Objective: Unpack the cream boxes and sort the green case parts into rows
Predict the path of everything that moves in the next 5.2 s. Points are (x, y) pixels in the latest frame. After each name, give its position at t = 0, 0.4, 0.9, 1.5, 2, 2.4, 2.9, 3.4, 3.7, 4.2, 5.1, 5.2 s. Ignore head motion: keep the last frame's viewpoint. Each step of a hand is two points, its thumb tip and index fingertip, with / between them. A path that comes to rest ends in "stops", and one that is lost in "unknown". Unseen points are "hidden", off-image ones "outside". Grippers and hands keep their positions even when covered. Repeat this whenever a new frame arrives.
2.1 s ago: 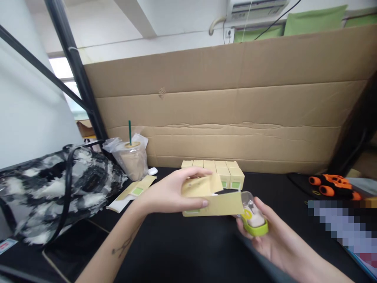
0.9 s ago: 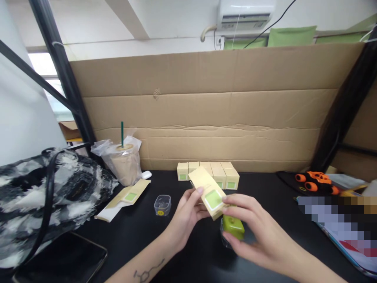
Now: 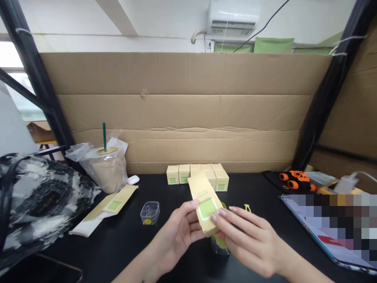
cream carton with green label: (205, 204) (207, 209) (210, 220) (207, 223) (208, 227) (206, 218) (113, 201) (119, 196) (117, 195) (111, 195) stops
green case lid: (221, 239) (221, 239) (221, 239) (221, 239) (221, 239) (221, 239) (221, 239) (224, 234) (223, 231) (215, 238) (217, 230) (211, 244)
clear case base with yellow sticker: (220, 247) (220, 247) (220, 247) (220, 247) (220, 247) (220, 247) (220, 247) (222, 249) (221, 247) (208, 252) (175, 266) (158, 255)
yellow loop pin: hidden hidden hidden hidden hidden hidden (225, 225) (224, 224) (223, 221) (217, 226) (221, 220) (215, 235)
left hand: (197, 200)/(213, 203) (198, 199)/(211, 205) (206, 206)/(205, 206) (206, 206)/(208, 201) (199, 200)/(190, 191) (190, 242)/(202, 229) (87, 213)/(100, 202) (109, 214)/(107, 200) (116, 204)/(106, 188) (222, 276)/(210, 220) outside/(192, 247) (143, 273)/(172, 246)
right hand: (230, 239)/(224, 244) (228, 232)/(210, 224) (233, 238)/(216, 239) (222, 250)/(210, 251) (242, 241)/(217, 229) (233, 229)/(220, 219) (238, 222)/(230, 218) (226, 230)/(219, 221) (226, 244)/(216, 218) (214, 244)/(210, 228) (216, 238)/(211, 220) (212, 253)/(206, 234)

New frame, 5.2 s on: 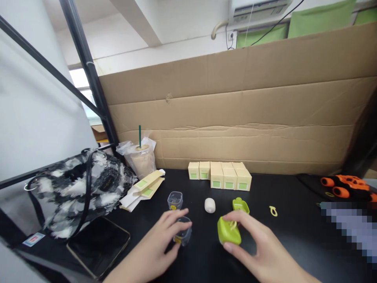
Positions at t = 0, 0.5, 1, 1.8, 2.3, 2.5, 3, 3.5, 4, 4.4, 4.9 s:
green case lid: (229, 231) (228, 237) (235, 216) (231, 239) (230, 236) (230, 240) (248, 215) (243, 220) (228, 221) (226, 235) (229, 238)
clear case base with yellow sticker: (183, 232) (171, 214) stops
pale pink rounded insert: hidden hidden (226, 220) (223, 243) (221, 238) (220, 242) (212, 225) (209, 218) stops
yellow loop pin: (233, 225) (233, 230) (242, 210) hidden hidden hidden (250, 216) (243, 220) (216, 215) (217, 225) (219, 239)
left hand: (172, 243)/(194, 228) (172, 219)/(179, 209) (230, 209)/(232, 219) (245, 262)/(240, 228) (247, 258)/(242, 213) (240, 267)/(240, 216) (213, 239)/(218, 218) (213, 224)/(213, 207) (224, 219)/(230, 219) (240, 250)/(238, 229) (243, 259)/(231, 233)
right hand: (231, 240)/(225, 222) (230, 246)/(224, 228) (237, 235)/(232, 199) (249, 260)/(221, 228) (246, 258)/(218, 232) (245, 259)/(219, 233) (246, 223)/(244, 204) (243, 227)/(241, 207) (243, 230)/(241, 218) (234, 248)/(226, 247) (231, 240)/(231, 246)

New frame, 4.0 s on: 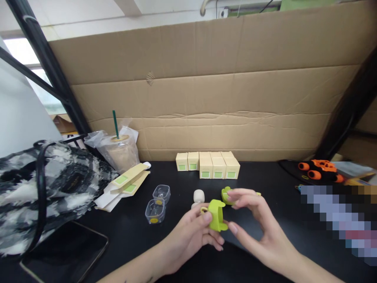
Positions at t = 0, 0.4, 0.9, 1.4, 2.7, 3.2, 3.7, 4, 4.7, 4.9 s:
green case lid: (217, 215) (215, 228) (218, 231) (220, 242) (242, 225) (239, 214) (235, 215) stops
yellow loop pin: (204, 210) (206, 221) (208, 235) hidden (267, 193) (264, 197) hidden hidden hidden hidden
cream carton with green label: (206, 165) (206, 165) (206, 165) (206, 165) (206, 165) (206, 165) (203, 166) (204, 170) (216, 202) (214, 196)
left hand: (214, 215)/(219, 212) (230, 245)/(227, 219) (233, 255)/(220, 226) (233, 264)/(226, 239) (246, 239)/(243, 228) (246, 227)/(236, 218) (221, 209)/(231, 194) (199, 187)/(200, 170) (221, 214)/(224, 191) (213, 206)/(213, 181)
right hand: (233, 223)/(231, 211) (223, 242)/(215, 242) (220, 233)/(220, 240) (226, 243)/(234, 248) (263, 186)/(263, 187) (256, 185)/(254, 184) (203, 171)/(199, 162) (204, 176)/(199, 164) (234, 208)/(225, 193) (239, 207)/(235, 192)

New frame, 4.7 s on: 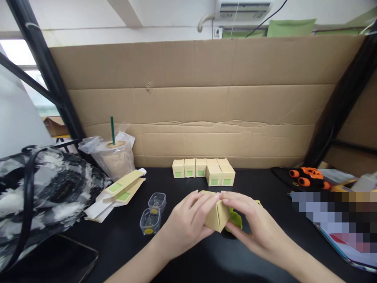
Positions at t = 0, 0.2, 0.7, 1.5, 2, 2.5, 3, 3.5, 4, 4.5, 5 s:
cream carton with green label: (214, 211) (212, 205) (209, 203) (212, 202) (209, 197) (196, 184) (202, 185) (207, 195) (210, 200) (207, 198) (213, 208)
green case lid: hidden hidden hidden hidden (220, 213) (245, 209) (222, 236) stops
clear case base with yellow sticker: hidden hidden hidden hidden hidden (232, 209) (222, 251) stops
yellow loop pin: hidden hidden (212, 205) (224, 215) (228, 217) (259, 207) (224, 233) stops
left hand: (218, 223)/(222, 199) (211, 214)/(211, 188) (206, 210)/(207, 212) (208, 216)/(215, 224) (207, 209)/(208, 218) (194, 193)/(191, 175) (203, 191)/(191, 175) (207, 195)/(200, 193) (209, 197)/(203, 198) (204, 191)/(199, 191) (210, 197)/(203, 197)
right hand: (231, 216)/(222, 201) (236, 214)/(232, 199) (234, 227)/(220, 223) (231, 222)/(228, 224) (230, 223)/(230, 226) (252, 208)/(256, 210) (231, 215)/(223, 206) (228, 214)/(222, 210) (233, 220)/(220, 214) (236, 226)/(223, 224) (240, 232)/(226, 233)

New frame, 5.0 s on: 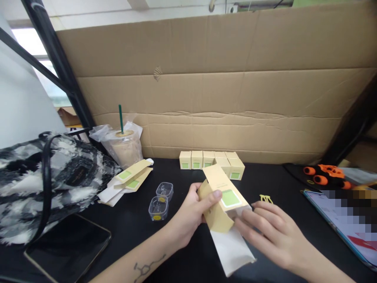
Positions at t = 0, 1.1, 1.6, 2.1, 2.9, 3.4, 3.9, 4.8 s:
cream carton with green label: (224, 200) (169, 157) (152, 173) (159, 168) stops
green case lid: (230, 229) (230, 229) (230, 229) (230, 229) (230, 243) (258, 210) (252, 217) (237, 228)
clear case base with yellow sticker: (229, 242) (229, 242) (229, 242) (229, 242) (226, 257) (201, 205) (180, 191) (182, 189)
white rounded insert: hidden hidden hidden hidden hidden (252, 219) (247, 227) (228, 227)
yellow loop pin: (232, 226) (232, 226) (232, 226) (232, 226) (232, 235) (265, 198) (258, 204) hidden
left hand: (220, 190)/(210, 189) (151, 173)/(170, 160) (149, 192)/(155, 180) (153, 179)/(159, 169) (240, 274)/(228, 223) (206, 219)/(211, 194) (182, 199)/(186, 180) (236, 230)/(225, 221)

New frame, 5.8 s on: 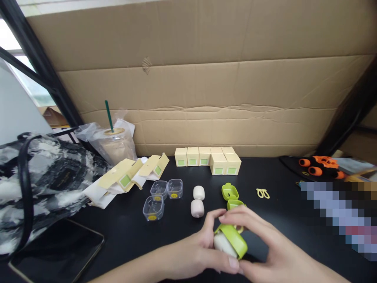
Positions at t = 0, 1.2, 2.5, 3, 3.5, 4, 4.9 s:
green case lid: (233, 240) (243, 210) (225, 217) (225, 224) (240, 243) (302, 192) (244, 186)
white rounded insert: (224, 245) (209, 191) (210, 193) (210, 193) (210, 193) (210, 193) hidden
yellow loop pin: (239, 229) (248, 210) (236, 218) (235, 223) (242, 197) (247, 180) (256, 190)
left hand: (241, 271)/(234, 216) (213, 201)/(214, 187) (233, 225)/(229, 215) (234, 230)/(230, 223) (232, 235)/(230, 231) (252, 175)/(249, 173) (244, 207)/(239, 201)
right hand: (241, 259)/(223, 220) (246, 224)/(241, 196) (236, 217)/(235, 214) (236, 223)/(240, 231) (242, 243)/(222, 225) (290, 195)/(308, 178) (248, 190)/(242, 181)

